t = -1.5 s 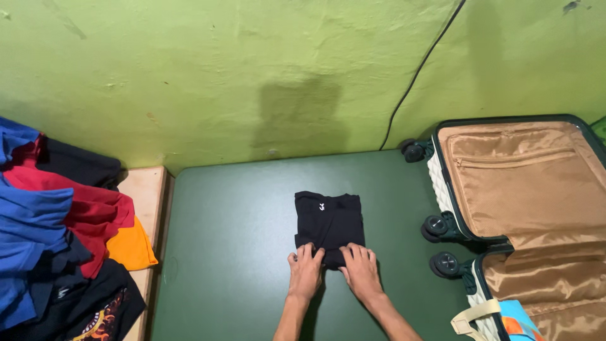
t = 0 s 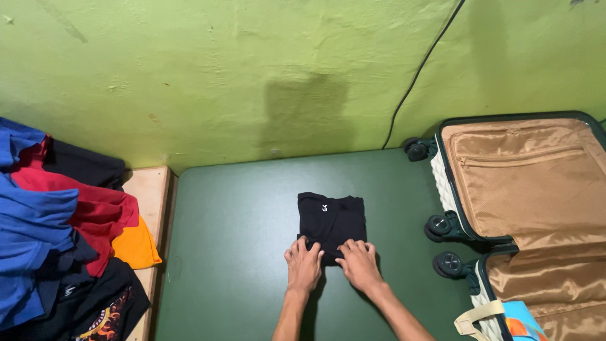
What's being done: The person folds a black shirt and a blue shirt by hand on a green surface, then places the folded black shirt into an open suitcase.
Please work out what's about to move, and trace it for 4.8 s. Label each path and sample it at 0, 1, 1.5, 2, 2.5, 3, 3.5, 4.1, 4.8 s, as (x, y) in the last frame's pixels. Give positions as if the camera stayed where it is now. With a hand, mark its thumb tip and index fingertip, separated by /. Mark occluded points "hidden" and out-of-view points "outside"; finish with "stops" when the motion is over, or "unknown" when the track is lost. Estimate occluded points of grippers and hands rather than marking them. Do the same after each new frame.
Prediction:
left hand: (321, 253)/(319, 247) (326, 266)/(324, 248) (321, 262)/(323, 242) (320, 263)/(321, 239) (317, 260)/(322, 240) (320, 271)/(322, 244) (318, 271)/(322, 245) (321, 271)/(324, 244) (318, 266)/(325, 239)
right hand: (337, 260)/(339, 249) (344, 264)/(341, 250) (348, 267)/(338, 243) (350, 257)/(338, 238) (346, 261)/(337, 238) (346, 259)/(333, 239) (343, 271)/(332, 246) (350, 264)/(336, 242) (344, 266)/(334, 239)

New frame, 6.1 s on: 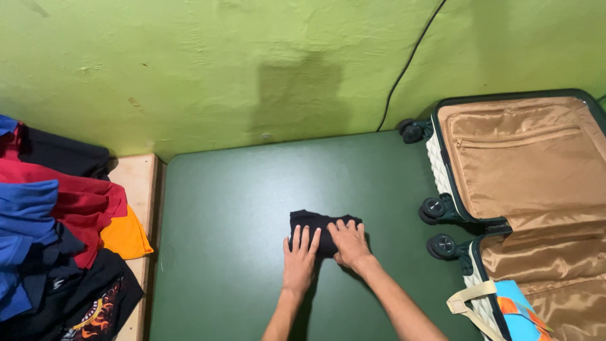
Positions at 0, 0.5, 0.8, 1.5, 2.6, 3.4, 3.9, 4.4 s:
black shirt with small white logo: (325, 234) (325, 235) (325, 237) (327, 243) (350, 266) (402, 337) outside outside
left hand: (311, 257)/(317, 228) (306, 249)/(317, 224) (311, 258)/(318, 228) (314, 250)/(321, 229) (339, 276)/(327, 255) outside/(377, 320) outside outside/(527, 337)
right hand: (340, 255)/(332, 229) (339, 258)/(332, 227) (343, 249)/(333, 224) (334, 265)/(336, 235) (343, 281)/(351, 262) outside/(392, 328) outside outside

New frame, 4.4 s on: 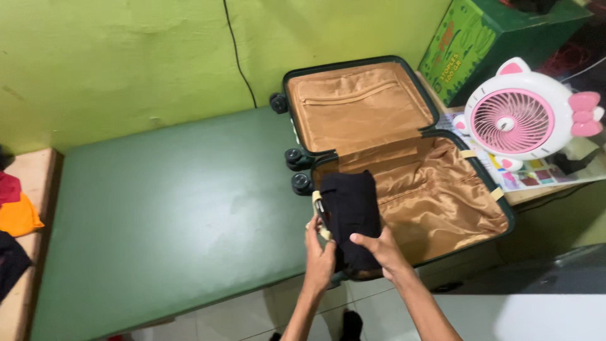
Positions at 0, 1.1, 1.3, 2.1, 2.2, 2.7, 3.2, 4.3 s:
left hand: (331, 240)/(317, 213) (347, 236)/(335, 220) (351, 240)/(340, 213) (345, 243)/(332, 222) (343, 242)/(334, 226) (343, 240)/(336, 220) (350, 237)/(338, 215) (328, 233)/(328, 212)
right hand: (353, 238)/(356, 218) (355, 237)/(370, 215) (355, 238)/(374, 213) (356, 231)/(373, 212) (357, 228)/(371, 215) (363, 227)/(377, 220) (361, 229)/(374, 226) (358, 226)/(370, 207)

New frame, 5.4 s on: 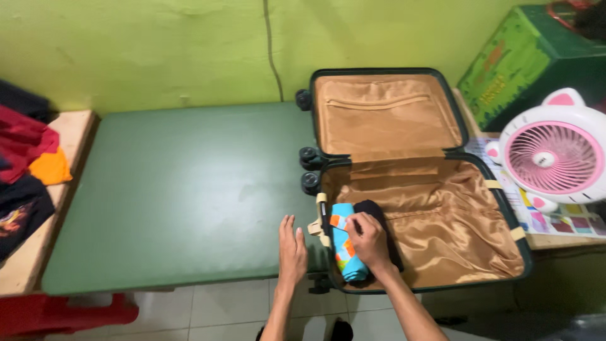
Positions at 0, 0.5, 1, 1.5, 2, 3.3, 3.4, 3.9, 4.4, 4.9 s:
blue shirt with white lettering: hidden outside outside outside outside outside outside outside (13, 134) (47, 164)
left hand: (297, 229)/(292, 216) (194, 245)/(193, 231) (101, 259)/(109, 246) (37, 247)/(43, 236) outside outside outside outside outside outside
right hand: (351, 218)/(351, 217) (229, 224)/(230, 221) (139, 226)/(141, 224) (87, 194)/(92, 193) (33, 174)/(39, 175) outside outside outside (21, 129)/(7, 135) (49, 139)/(36, 139)

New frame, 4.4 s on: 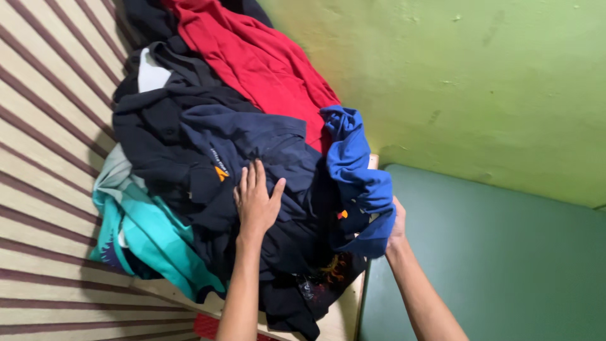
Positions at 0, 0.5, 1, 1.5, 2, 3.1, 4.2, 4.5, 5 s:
blue shirt with white lettering: (362, 188) (391, 236) (427, 274) (442, 288) (479, 302) (492, 313) (517, 318) (512, 309) (479, 287)
left hand: (283, 182)/(257, 161) (355, 224)/(359, 208) (407, 309)/(409, 277) (426, 323)/(420, 309) (464, 302)/(462, 287) (463, 307)/(466, 292) (452, 265)/(444, 258) (456, 236)/(451, 232) (479, 263)/(475, 252)
right hand: (387, 192)/(368, 192) (422, 221)/(399, 210) (476, 263)/(459, 253) (525, 285)/(516, 277) (547, 320)/(532, 315) (551, 300)/(525, 292) outside/(594, 312) outside/(597, 298) (577, 281)/(577, 285)

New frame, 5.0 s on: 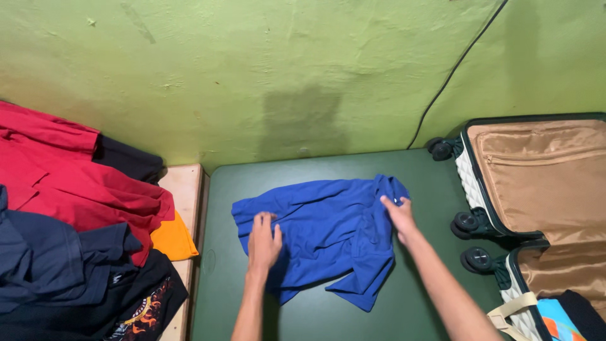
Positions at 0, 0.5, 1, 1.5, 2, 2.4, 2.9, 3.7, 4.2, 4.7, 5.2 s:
blue shirt with white lettering: (322, 235) (325, 233) (328, 229) (335, 231) (336, 231) (333, 229) (337, 242) (337, 245) (335, 246) stops
left hand: (277, 226)/(273, 216) (305, 275)/(286, 254) (272, 285)/(275, 251) (257, 280)/(233, 260) (241, 274)/(236, 273) (249, 284)/(240, 277) (237, 291)/(230, 278) (266, 317)/(267, 297) (262, 312)/(258, 295) (269, 265)/(265, 257) (289, 238)/(287, 238)
right hand: (383, 198)/(391, 199) (359, 269)/(367, 246) (419, 223)/(405, 225) (432, 229)/(458, 226) (394, 267)/(397, 253) (402, 265)/(405, 256) (421, 292)/(417, 278) (417, 312)/(424, 290) (411, 299)/(421, 285) (398, 265)/(403, 256) (397, 236)/(398, 229)

